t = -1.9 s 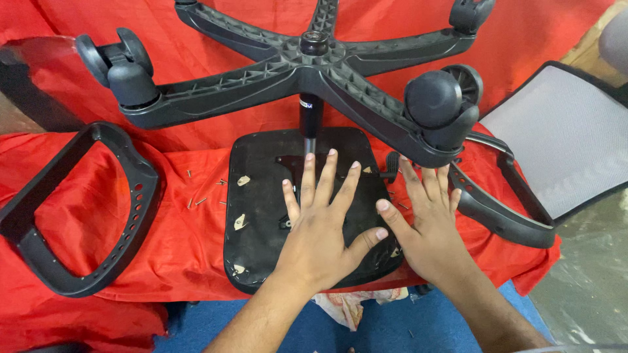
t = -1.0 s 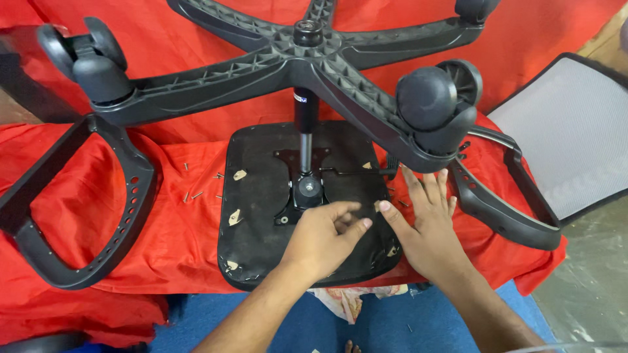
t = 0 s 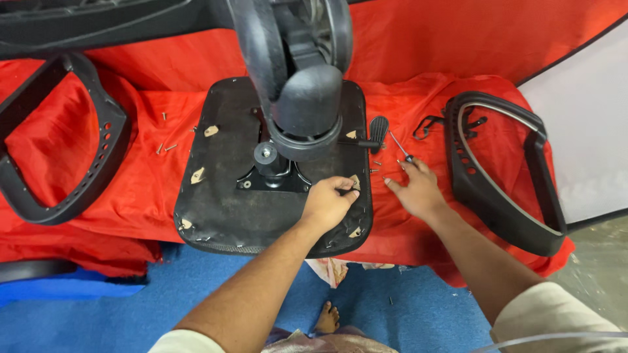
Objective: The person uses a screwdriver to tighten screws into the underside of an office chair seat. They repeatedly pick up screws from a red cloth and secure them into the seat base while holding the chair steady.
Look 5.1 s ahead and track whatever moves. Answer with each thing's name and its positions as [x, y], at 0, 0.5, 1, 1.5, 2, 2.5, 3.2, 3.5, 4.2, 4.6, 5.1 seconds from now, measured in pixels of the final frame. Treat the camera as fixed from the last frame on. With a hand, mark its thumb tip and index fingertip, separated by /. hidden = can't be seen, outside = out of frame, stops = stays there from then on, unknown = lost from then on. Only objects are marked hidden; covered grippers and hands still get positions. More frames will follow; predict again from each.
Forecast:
silver screw: [385, 183] [385, 183] [385, 183] [385, 183] [385, 183] [385, 183] hidden hidden [389, 172] [352, 171] [333, 171]
left hand: [356, 194]/[351, 183] [348, 200]/[340, 189] [351, 206]/[345, 195] [352, 216]/[345, 206] [342, 215]/[338, 203] [345, 214]/[343, 201] [381, 186]/[382, 184] [385, 183]/[386, 181] [384, 174]/[386, 170] [351, 173]/[350, 168] [332, 171]/[330, 165]
right hand: [387, 182]/[403, 161] [398, 182]/[408, 168] [402, 191]/[412, 177] [402, 192]/[410, 181] [414, 180]/[413, 174] [402, 181]/[414, 164] [415, 169]/[414, 161] [417, 174]/[421, 166] [421, 175]/[431, 164] [415, 166]/[422, 152] [405, 158]/[412, 139]

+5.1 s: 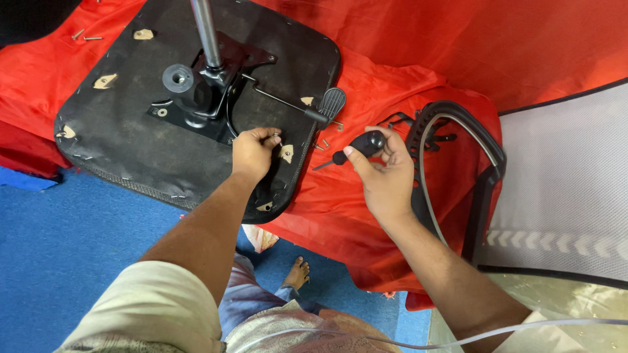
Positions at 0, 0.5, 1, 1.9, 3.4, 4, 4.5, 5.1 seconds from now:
black-handled screwdriver: [343, 155] [336, 145] [332, 159] [309, 178] [299, 195] [286, 195] [278, 198] [276, 197]
silver screw: [278, 139] [286, 149] [275, 167] [276, 201] [275, 200] [277, 202] hidden hidden
left hand: [278, 140]/[278, 133] [290, 151]/[291, 148] [277, 168]/[279, 164] [276, 209]/[275, 198] [277, 208]/[275, 200] [276, 203]/[277, 198] [271, 201]/[277, 195] [270, 197]/[272, 198]
right hand: [349, 151]/[365, 132] [345, 137]/[359, 118] [342, 150]/[357, 130] [319, 166]/[331, 142] [295, 190]/[299, 164] [283, 187]/[292, 170] [274, 189]/[290, 172] [277, 188]/[293, 177]

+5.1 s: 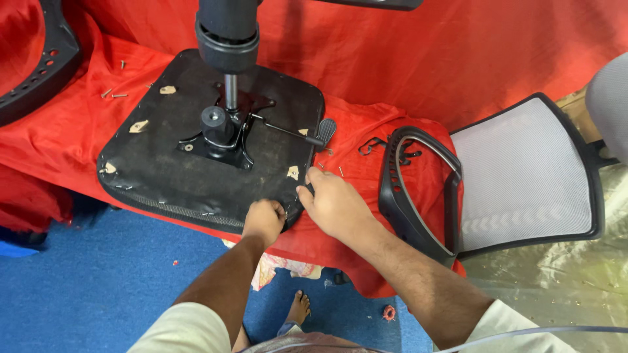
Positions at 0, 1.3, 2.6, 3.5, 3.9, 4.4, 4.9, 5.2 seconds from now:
black-handled screwdriver: [305, 193] [312, 205] [306, 197] [306, 189] [303, 192] [305, 197] [306, 204] [308, 206]
right hand: [301, 191]/[311, 183] [332, 213]/[326, 196] [308, 191]/[323, 182] [301, 189]/[311, 180] [301, 198]/[305, 181] [317, 204]/[303, 189] [328, 212]/[308, 205] [313, 208]/[316, 181]

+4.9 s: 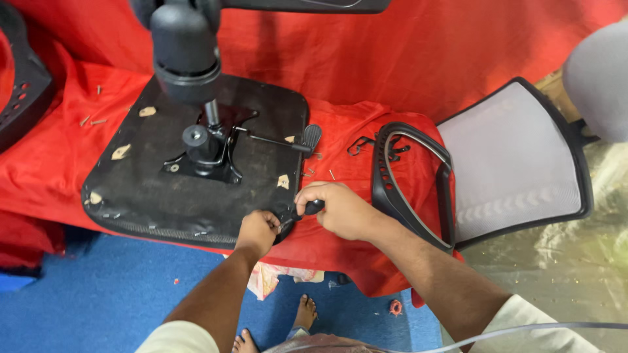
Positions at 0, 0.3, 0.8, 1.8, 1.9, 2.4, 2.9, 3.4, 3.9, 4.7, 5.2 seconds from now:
right hand: [322, 217]/[301, 213] [307, 215]/[306, 187] [326, 214]/[318, 200] [331, 209]/[315, 207] [332, 209]/[315, 208] [319, 212]/[304, 200] [308, 204]/[313, 189] [304, 209]/[303, 187] [297, 208]/[305, 190] [320, 211]/[320, 194] [319, 211]/[315, 195]

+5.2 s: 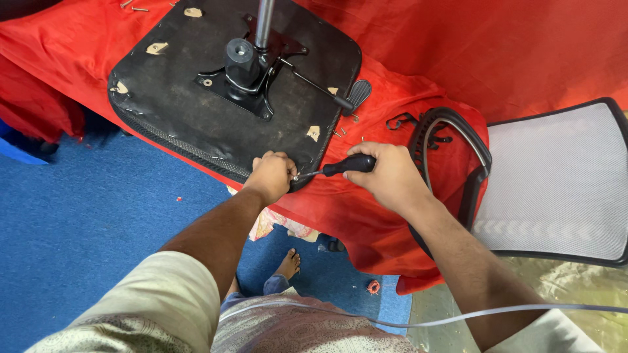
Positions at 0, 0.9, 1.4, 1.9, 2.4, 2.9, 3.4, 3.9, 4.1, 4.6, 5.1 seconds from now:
black-handled screwdriver: [331, 170] [329, 172] [327, 173] [318, 172] [315, 166] [316, 163] [316, 165] [320, 163] [318, 162] [312, 168] [317, 166]
left hand: [287, 178]/[293, 179] [287, 178]/[293, 180] [288, 175]/[295, 177] [285, 176]/[294, 178] [291, 180]/[293, 175] [289, 181]/[294, 181] [290, 180]/[292, 178] [287, 179]/[290, 180] [287, 179]/[291, 181] [284, 180]/[289, 180] [277, 203]/[290, 176]
right hand: [349, 175]/[350, 157] [351, 182]/[344, 160] [350, 183]/[344, 162] [328, 175]/[338, 160] [326, 170]/[344, 157] [329, 165]/[341, 152] [323, 168]/[333, 139] [332, 168]/[338, 150] [333, 169]/[324, 146] [313, 166]/[329, 157] [326, 168]/[338, 150]

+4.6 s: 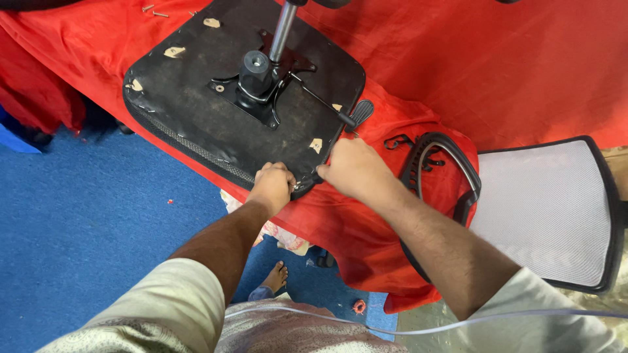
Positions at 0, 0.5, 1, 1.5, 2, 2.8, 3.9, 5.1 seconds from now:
left hand: [287, 188]/[293, 188] [281, 209]/[295, 184] stops
right hand: [321, 173]/[336, 167] [334, 176]/[345, 160] [339, 177]/[347, 161] [339, 184]/[327, 164] [313, 175]/[332, 169] [331, 187]/[337, 148] [329, 183]/[356, 191] [335, 181]/[350, 176]

